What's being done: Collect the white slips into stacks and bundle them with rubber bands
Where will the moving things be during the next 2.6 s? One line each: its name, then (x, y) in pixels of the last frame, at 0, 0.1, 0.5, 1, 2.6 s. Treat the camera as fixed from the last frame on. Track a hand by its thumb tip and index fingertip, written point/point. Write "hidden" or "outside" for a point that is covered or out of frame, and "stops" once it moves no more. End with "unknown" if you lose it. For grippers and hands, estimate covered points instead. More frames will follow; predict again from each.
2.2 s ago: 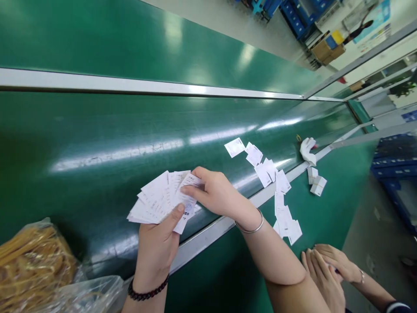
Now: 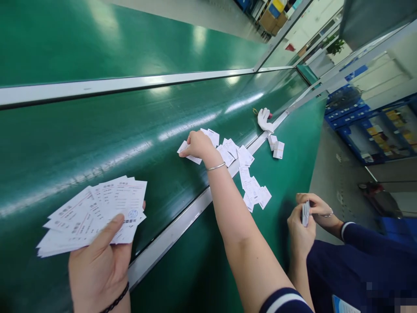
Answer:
fanned stack of white slips: hidden hidden (98, 217) (101, 216) (193, 221)
white paper slip: (189, 152) (188, 154) (191, 157) (198, 163) hidden
right hand: (180, 156)/(187, 143) (181, 156)/(189, 140) (184, 157)/(188, 142) (196, 168)/(189, 154) (202, 218)/(219, 191)

